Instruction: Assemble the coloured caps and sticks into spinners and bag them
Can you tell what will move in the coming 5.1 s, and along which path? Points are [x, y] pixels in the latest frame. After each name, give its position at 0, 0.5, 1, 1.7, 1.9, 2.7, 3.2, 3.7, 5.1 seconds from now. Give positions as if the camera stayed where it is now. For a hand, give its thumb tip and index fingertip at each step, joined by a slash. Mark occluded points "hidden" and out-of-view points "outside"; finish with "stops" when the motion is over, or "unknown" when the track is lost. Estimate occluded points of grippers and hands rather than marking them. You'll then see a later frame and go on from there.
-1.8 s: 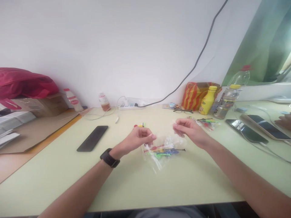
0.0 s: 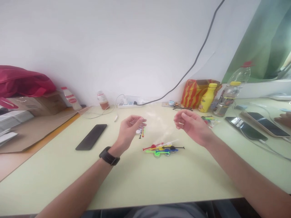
clear plastic bag: [159, 124] [157, 119] [160, 122] [165, 127] [168, 128] [172, 130] [171, 133] [171, 133] [149, 121]
left hand: [144, 119]/[143, 120] [145, 120]/[142, 116] [146, 122]/[146, 117] [155, 129]/[154, 121] [156, 131]/[157, 123] [157, 131]/[159, 122] [164, 152]/[164, 128] [157, 140]/[168, 124] [152, 131]/[149, 116]
right hand: [179, 117]/[175, 118] [172, 121]/[169, 115] [172, 121]/[170, 116] [179, 130]/[162, 124] [182, 133]/[161, 127] [191, 125]/[160, 121] [183, 138]/[156, 131] [179, 130]/[156, 132] [158, 148]/[156, 150]

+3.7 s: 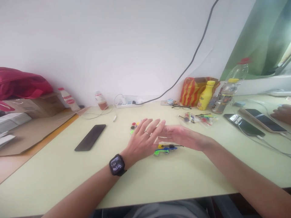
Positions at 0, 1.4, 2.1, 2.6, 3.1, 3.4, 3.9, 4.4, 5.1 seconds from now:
clear plastic bag: [168, 132] [147, 120] [155, 124] [158, 128] [157, 130] [160, 132] [160, 135] [160, 136] [160, 134]
red spinner: hidden [156, 145] [178, 113] [170, 117] [173, 118] [169, 121] [164, 125] [160, 131] [148, 135]
left hand: [156, 139]/[165, 123] [150, 130]/[147, 115] [154, 137]/[150, 118] [157, 141]/[153, 118] [158, 143]/[153, 118] [159, 144]/[155, 119] [160, 146]/[157, 121] [161, 148]/[160, 125] [160, 145]/[158, 125]
right hand: [176, 129]/[153, 131] [157, 147]/[154, 149] [180, 113]/[184, 113] [173, 118]/[174, 117] [175, 116]/[175, 115] [172, 119]/[175, 119] [172, 119]/[171, 118] [170, 125]/[167, 122] [171, 123]/[169, 118]

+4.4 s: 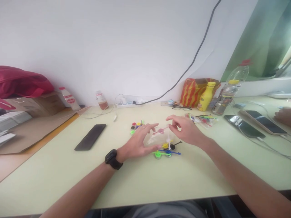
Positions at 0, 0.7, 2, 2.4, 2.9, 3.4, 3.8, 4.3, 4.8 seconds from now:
clear plastic bag: [160, 136] [160, 134] [148, 128] [154, 129] [156, 130] [158, 135] [158, 135] [152, 137] [152, 137]
red spinner: [161, 131] [148, 135] [146, 134] [148, 139] [146, 140] stops
yellow spinner: [165, 146] [165, 146] [165, 145] [169, 132] [177, 110] [156, 110] [160, 111] [159, 119] [148, 132]
left hand: [161, 148]/[160, 125] [160, 145]/[158, 125] [148, 122]/[153, 126] [152, 127]/[156, 131] [153, 130]/[155, 136] [155, 132]/[158, 138] [150, 126]/[156, 135] [147, 123]/[157, 133] [150, 124]/[157, 135]
right hand: [170, 125]/[167, 122] [171, 124]/[169, 118] [163, 151]/[161, 152] [167, 131]/[170, 133] [179, 106]/[180, 102] [158, 107]/[159, 107] [165, 106]/[166, 107] [167, 113]/[165, 115] [157, 120]/[153, 119]

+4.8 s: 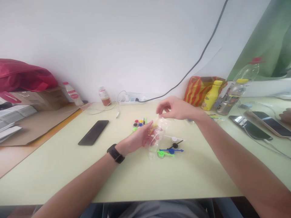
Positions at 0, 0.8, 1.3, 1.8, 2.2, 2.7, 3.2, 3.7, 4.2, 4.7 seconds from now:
clear plastic bag: [156, 134] [152, 123] [155, 129] [156, 131] [157, 133] [158, 134] [155, 125] [154, 119] [136, 116] [140, 114]
red spinner: [150, 139] [147, 132] [148, 137] [147, 138] [147, 139] [149, 139] [146, 131] [161, 128] [141, 120] [144, 123]
yellow spinner: [152, 129] [147, 126] [149, 129] [149, 131] [150, 131] [151, 132] [148, 127] [157, 126] [140, 123] [141, 125]
white spinner: [174, 139] [174, 139] [172, 100] [160, 113] [157, 125] [158, 133] [155, 127] [152, 125] [149, 124] [149, 124]
left hand: [154, 121]/[161, 133] [147, 116]/[151, 123] [150, 118]/[154, 130] [151, 119]/[155, 131] [153, 120]/[155, 132] [153, 120]/[155, 133] [151, 118]/[152, 124] [162, 133]/[160, 122] [150, 119]/[149, 116] [156, 128]/[151, 120]
right hand: [162, 117]/[158, 116] [169, 139]/[162, 137] [177, 100]/[176, 99] [170, 108]/[168, 109] [168, 112]/[163, 112] [162, 112]/[158, 111] [159, 118]/[159, 117] [162, 111]/[160, 114] [167, 126]/[165, 126] [173, 146]/[171, 142]

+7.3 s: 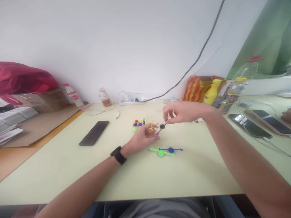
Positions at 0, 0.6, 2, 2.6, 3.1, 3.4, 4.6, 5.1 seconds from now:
clear plastic bag: [153, 126] [152, 124] [152, 123] [153, 122] [154, 124] [154, 124] [153, 112] [157, 120]
yellow spinner: [151, 129] [149, 127] [151, 127] [151, 129] [153, 130] [153, 130] [146, 121] [155, 124]
white spinner: hidden [156, 130] hidden hidden hidden hidden [150, 126] [159, 131]
black spinner: [162, 127] [151, 118] [155, 127] [156, 128] [158, 130] [159, 130] [153, 121] [162, 125]
left hand: [161, 138]/[159, 128] [160, 134]/[157, 127] [160, 133]/[158, 126] [160, 133]/[158, 125] [160, 134]/[160, 128] [161, 134]/[160, 128] [160, 130]/[157, 127] [161, 133]/[160, 123]
right hand: [168, 123]/[167, 123] [158, 114]/[157, 115] [162, 110]/[160, 111] [158, 120]/[159, 118] [157, 129]/[163, 125] [159, 130]/[165, 129] [156, 114]/[162, 120] [163, 117]/[169, 121]

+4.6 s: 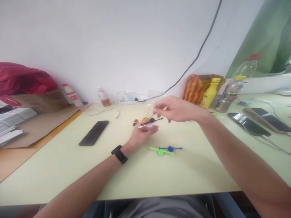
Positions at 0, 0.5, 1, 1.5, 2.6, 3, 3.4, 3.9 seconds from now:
clear plastic bag: [152, 111] [156, 119] [154, 121] [152, 122] [152, 125] stops
yellow spinner: [145, 120] [155, 124] [152, 125] hidden [150, 130] stops
white spinner: [149, 125] [159, 130] [156, 129] hidden hidden hidden hidden hidden
black spinner: [152, 121] [161, 124] [157, 125] hidden [156, 130] stops
blue spinner: [170, 149] [170, 149] [170, 149] [170, 149] [171, 143] [158, 112] [159, 129] [159, 130]
green spinner: [161, 152] [161, 152] [161, 152] [161, 152] [169, 132] [156, 106] [161, 111] [162, 114]
right hand: [155, 113]/[161, 119] [162, 116]/[168, 120] [158, 123]/[163, 127] [159, 119]/[164, 122] [172, 137]/[175, 141] [158, 110]/[160, 113] [165, 114]/[166, 117] [175, 115]/[173, 118]

